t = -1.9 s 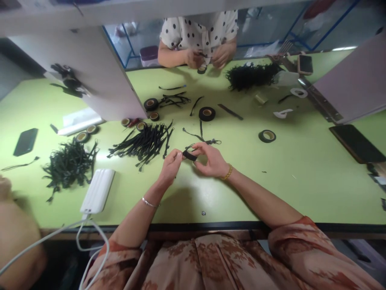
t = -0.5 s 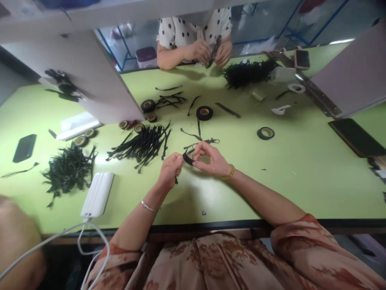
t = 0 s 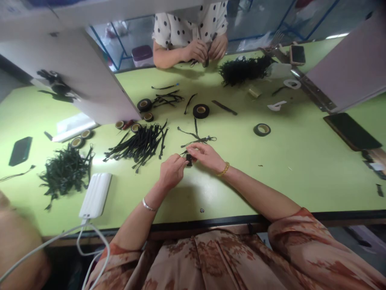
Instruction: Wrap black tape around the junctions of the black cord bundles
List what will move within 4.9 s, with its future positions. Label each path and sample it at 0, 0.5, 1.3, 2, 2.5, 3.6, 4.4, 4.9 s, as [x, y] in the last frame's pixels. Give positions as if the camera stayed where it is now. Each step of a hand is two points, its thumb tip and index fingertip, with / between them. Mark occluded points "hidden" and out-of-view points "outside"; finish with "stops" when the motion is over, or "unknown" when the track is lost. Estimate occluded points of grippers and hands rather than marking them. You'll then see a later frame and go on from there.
black cord bundle: [183, 155] [187, 164] [181, 156] [187, 166] [177, 159] [190, 163] [182, 156] [183, 158]
left hand: [186, 162]/[186, 166] [192, 168]/[189, 173] [184, 161]/[182, 163] [193, 172]/[193, 175] [179, 154]/[178, 161] [193, 166]/[192, 165] [181, 158]/[184, 161] [183, 158]/[183, 162]
right hand: [186, 151]/[187, 152] [190, 156]/[201, 150] [189, 163]/[186, 153] [187, 155]/[196, 147] [187, 159]/[194, 152] [189, 153]/[197, 146] [184, 157]/[186, 159] [185, 164]/[182, 162]

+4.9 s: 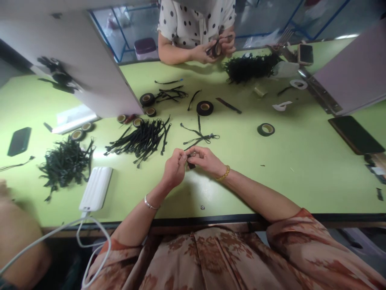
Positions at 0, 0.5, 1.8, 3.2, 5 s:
right hand: [187, 160]/[185, 158] [187, 163]/[187, 159] [186, 164]/[188, 164] [187, 147]/[192, 153] [182, 190]/[172, 188]

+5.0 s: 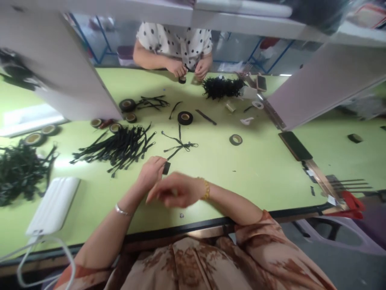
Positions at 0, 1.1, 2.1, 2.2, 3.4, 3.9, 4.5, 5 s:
small black tape roll: [166, 168] [177, 170] [163, 159] [162, 159] [163, 159] [163, 159] [166, 160] [168, 161]
black cord bundle with loop end: [173, 148] [174, 149] [159, 145] [161, 146] [170, 151] [169, 150] [172, 153] [179, 163]
left hand: [163, 166]/[168, 164] [164, 159]/[168, 157] [158, 157]/[155, 155] [160, 158]/[157, 156] [164, 161]/[160, 163] [165, 162]/[158, 159] [164, 160]/[162, 161] [165, 166]/[166, 168]
right hand: [161, 199]/[150, 197] [174, 144]/[176, 143] [166, 163]/[168, 161] [165, 163]/[167, 161] [164, 162]/[166, 161] [164, 162]/[170, 157] [172, 154]/[171, 151] [170, 158]/[168, 155]

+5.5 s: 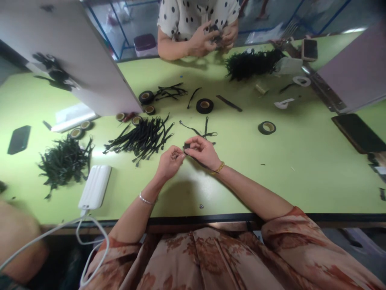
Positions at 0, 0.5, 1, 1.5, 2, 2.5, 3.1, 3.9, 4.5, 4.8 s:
small black tape roll: [187, 147] [186, 148] [186, 152] [181, 151] [186, 151] [189, 152] [189, 155] [187, 159] [189, 151] [189, 154]
black cord bundle with loop end: [183, 151] [181, 153] [186, 148] [186, 143] [196, 151] [200, 158] [183, 155] [192, 155] [197, 159] [185, 155]
left hand: [186, 156]/[181, 156] [185, 154]/[182, 156] [183, 156]/[182, 159] [177, 147]/[173, 155] [185, 157]/[184, 161] [190, 162]/[185, 167] [182, 159]/[182, 161] [183, 156]/[184, 159] [189, 160]/[186, 166] [187, 157]/[186, 162]
right hand: [185, 151]/[187, 144] [184, 154]/[184, 145] [184, 153]/[189, 148] [184, 159]/[184, 157] [191, 142]/[186, 145] [186, 154]/[189, 147] [190, 162]/[194, 156] [191, 147]/[193, 148] [188, 147]/[201, 141] [192, 155]/[201, 146]

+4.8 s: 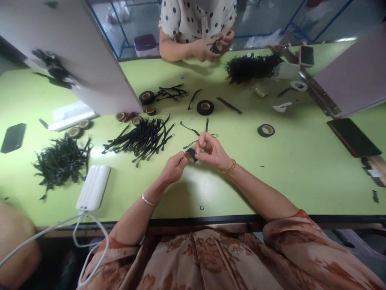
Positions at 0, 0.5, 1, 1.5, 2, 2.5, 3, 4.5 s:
small black tape roll: [191, 155] [188, 153] [193, 154] [192, 152] [186, 154] [190, 155] [192, 161] [191, 164]
black cord bundle with loop end: [186, 156] [194, 159] [190, 158] [186, 156] [182, 150] [190, 145] [192, 150] [193, 150]
left hand: [188, 158]/[187, 163] [186, 155]/[183, 162] [190, 161]/[187, 166] [189, 156]/[182, 165] [182, 151]/[179, 157] [181, 152]/[182, 154] [182, 155]/[184, 157] [190, 159]/[184, 162]
right hand: [194, 156]/[203, 147] [190, 150]/[194, 151] [188, 152]/[195, 146] [193, 158]/[202, 151] [188, 163]/[192, 160] [185, 153]/[189, 150] [186, 156]/[188, 158] [189, 161]/[186, 158]

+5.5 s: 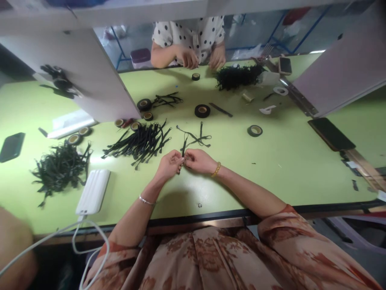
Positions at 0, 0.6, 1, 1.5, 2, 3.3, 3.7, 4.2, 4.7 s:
black cord bundle with loop end: [183, 153] [181, 154] [182, 153] [199, 159] [172, 147] [188, 147] [189, 146] [167, 138] [165, 135]
left hand: [186, 159]/[182, 160] [188, 159]/[181, 163] [182, 158]/[181, 163] [192, 162]/[189, 165] [174, 148]/[177, 150] [181, 155]/[183, 160] [184, 156]/[183, 160] [166, 148]/[170, 151] [168, 148]/[167, 142]
right hand: [185, 162]/[186, 163] [186, 161]/[187, 164] [185, 160]/[187, 163] [189, 154]/[187, 157] [180, 159]/[181, 161] [183, 147]/[184, 150] [181, 148]/[184, 152] [193, 136]/[191, 135] [197, 139]/[195, 140]

